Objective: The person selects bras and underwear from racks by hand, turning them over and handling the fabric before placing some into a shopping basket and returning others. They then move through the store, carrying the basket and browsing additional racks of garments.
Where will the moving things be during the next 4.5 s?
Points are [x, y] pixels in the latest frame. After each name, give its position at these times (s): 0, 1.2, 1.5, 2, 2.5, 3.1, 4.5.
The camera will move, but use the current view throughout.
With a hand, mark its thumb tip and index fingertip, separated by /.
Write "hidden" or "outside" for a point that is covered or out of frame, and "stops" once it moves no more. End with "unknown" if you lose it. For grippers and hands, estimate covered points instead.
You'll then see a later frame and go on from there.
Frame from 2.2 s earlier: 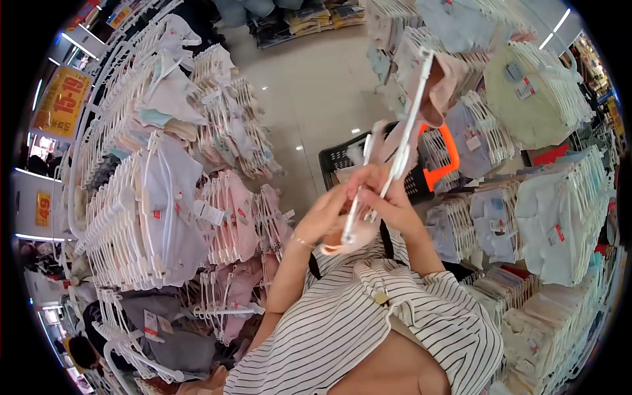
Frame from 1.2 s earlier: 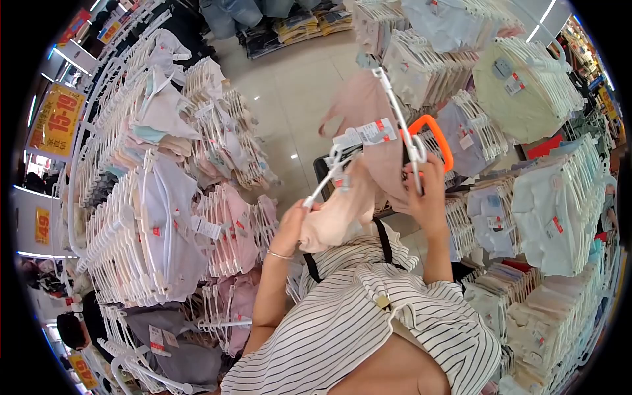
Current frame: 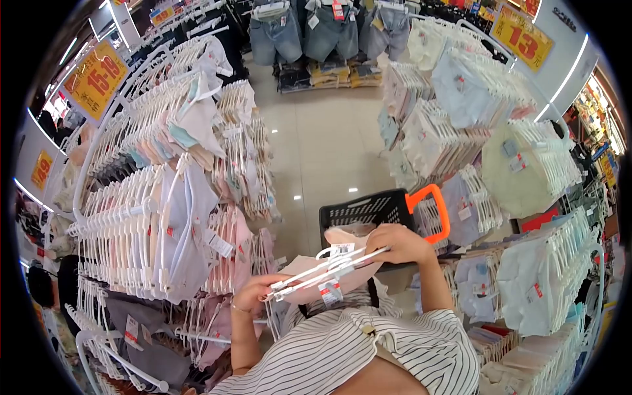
dusty pink bra on hanger: [321, 279] [245, 321] [215, 344] [166, 355] [146, 340] [154, 342] [154, 342]
peach bra on hanger: [331, 255] [216, 307] hidden hidden hidden hidden hidden
black shopping basket with orange handle: [373, 222] [373, 222] [373, 222] [373, 222] [373, 222] [373, 222] [353, 226]
left hand: [271, 290]/[290, 282] [221, 353]/[208, 344] [178, 381]/[167, 376] [138, 383]/[131, 380] [136, 365]/[117, 368] [265, 313]/[260, 314] [339, 253]/[342, 249]
right hand: [372, 260]/[371, 254] [243, 299]/[235, 292] [184, 329]/[175, 323] [133, 335]/[128, 331] [124, 333]/[102, 320] [419, 264]/[422, 265] [344, 231]/[347, 240]

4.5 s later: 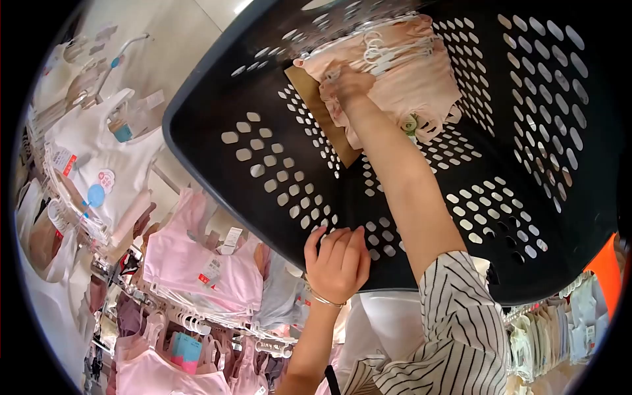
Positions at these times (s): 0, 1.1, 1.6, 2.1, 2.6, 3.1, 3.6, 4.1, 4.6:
bunch of peach bras on hangers: [390, 79] hidden hidden hidden hidden outside outside outside outside
black shopping basket with orange handle: [395, 158] [515, 189] [515, 189] [515, 189] [515, 189] [515, 189] [515, 189] hidden hidden

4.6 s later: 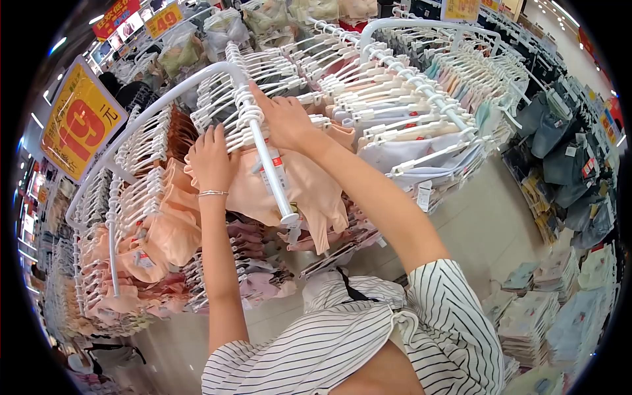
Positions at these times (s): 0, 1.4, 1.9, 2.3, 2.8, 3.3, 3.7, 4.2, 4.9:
bunch of peach bras on hangers: [281, 188] [305, 193] stops
pale peach bra on hanger: [429, 291] [429, 291] [429, 291] [427, 290] [436, 294] [460, 303] [451, 299] [462, 267] [300, 236]
black shopping basket with orange handle: hidden [445, 309] [438, 307] [424, 311] [433, 307] [446, 309] stops
left hand: [234, 149]/[220, 125] [408, 297]/[406, 296] [420, 304]/[415, 303] [407, 299]/[406, 298] [413, 295]/[412, 296] [441, 286]/[446, 270] [364, 289]/[352, 282] [362, 288]/[346, 279] [211, 273]/[198, 265]
right hand: [269, 131]/[256, 82] [440, 317]/[442, 317] [429, 304]/[425, 302] [438, 288]/[434, 288] [434, 303]/[430, 302] [473, 308]/[474, 304] [459, 299]/[460, 295] [470, 253]/[471, 248] [291, 178]/[292, 173]

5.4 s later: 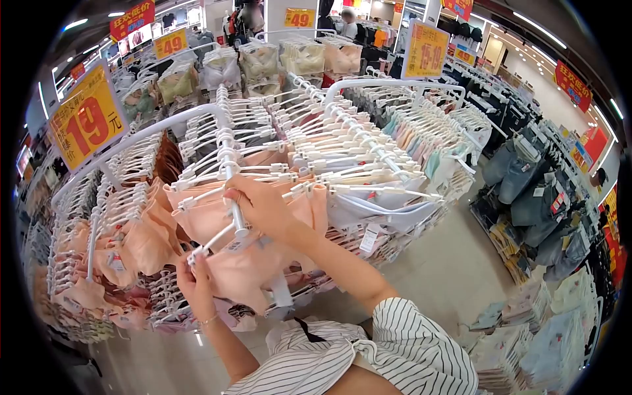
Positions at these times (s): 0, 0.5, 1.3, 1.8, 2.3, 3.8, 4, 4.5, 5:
pale peach bra on hanger: [252, 257] [250, 234] [272, 216] [392, 263] [392, 263] [392, 263] [392, 263] [392, 263] hidden
black shopping basket with orange handle: [406, 349] [406, 349] [406, 349] [406, 349] [406, 349] [393, 330] [393, 328] [399, 323] [402, 330]
left hand: [199, 257]/[198, 255] [204, 217]/[193, 214] [283, 259]/[266, 254] [349, 206]/[339, 202] [360, 224]/[353, 215] [373, 386]/[382, 378] [371, 389]/[382, 385] [382, 370]/[388, 364] [369, 345]/[375, 346]
right hand: [230, 194]/[232, 191] [234, 165]/[243, 158] [362, 304]/[362, 296] [458, 392]/outside outside [419, 379]/[434, 383] [417, 378]/[427, 382] [405, 366]/[411, 376] [390, 355]/[388, 361]

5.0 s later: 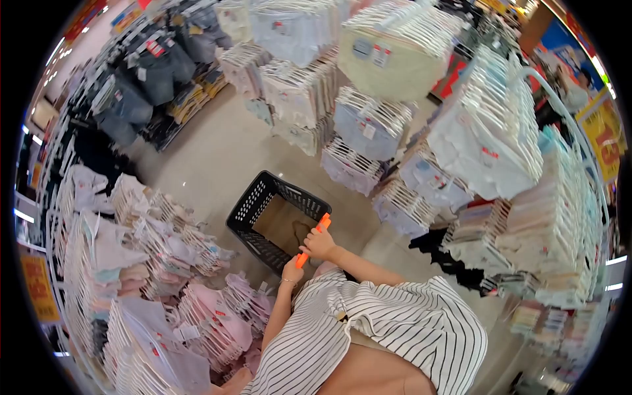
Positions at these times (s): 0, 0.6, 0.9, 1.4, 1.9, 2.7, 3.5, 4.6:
black shopping basket with orange handle: [279, 222] [300, 223] [299, 214] [307, 213] [330, 233] [391, 289] [422, 283] [476, 144]
white underwear on hanger: [479, 158] [479, 158] [479, 158] [479, 158] [479, 158] [479, 158] [479, 158] [452, 154]
left hand: [301, 268]/[301, 259] [310, 279]/[304, 271] [304, 274]/[298, 267] [290, 263]/[286, 256] [303, 268]/[304, 261] [353, 302]/[362, 296] [415, 214]/[419, 206] [454, 113]/[455, 130]
right hand: [303, 248]/[311, 245] [306, 275]/[304, 274] [304, 261]/[308, 263] [295, 248]/[301, 257] [319, 260]/[319, 275] [367, 306]/[350, 311] [386, 315]/[379, 313] [464, 181]/[459, 172]

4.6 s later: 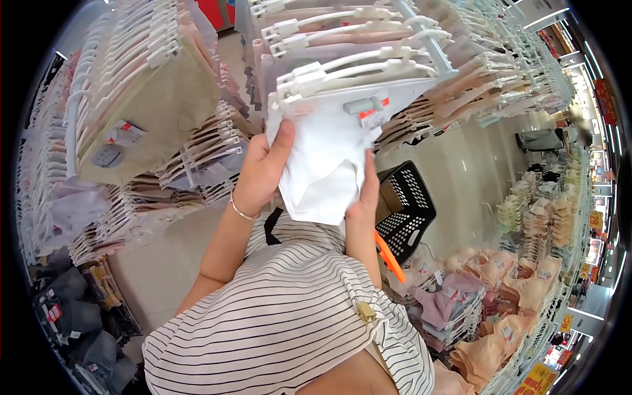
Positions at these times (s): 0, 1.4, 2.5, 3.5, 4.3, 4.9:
white underwear on hanger: [331, 148] [353, 151] [356, 152] [359, 117] stops
left hand: [286, 121]/[310, 131] [318, 144]/[315, 126] [323, 146]/[326, 144] [294, 149]/[292, 136] [301, 154]/[300, 152] [300, 155]/[299, 154]
right hand: [369, 150]/[350, 138] [399, 180]/[400, 181] [397, 200]/[400, 179] [358, 193]/[362, 179] [331, 182]/[330, 174] [326, 183]/[323, 176]

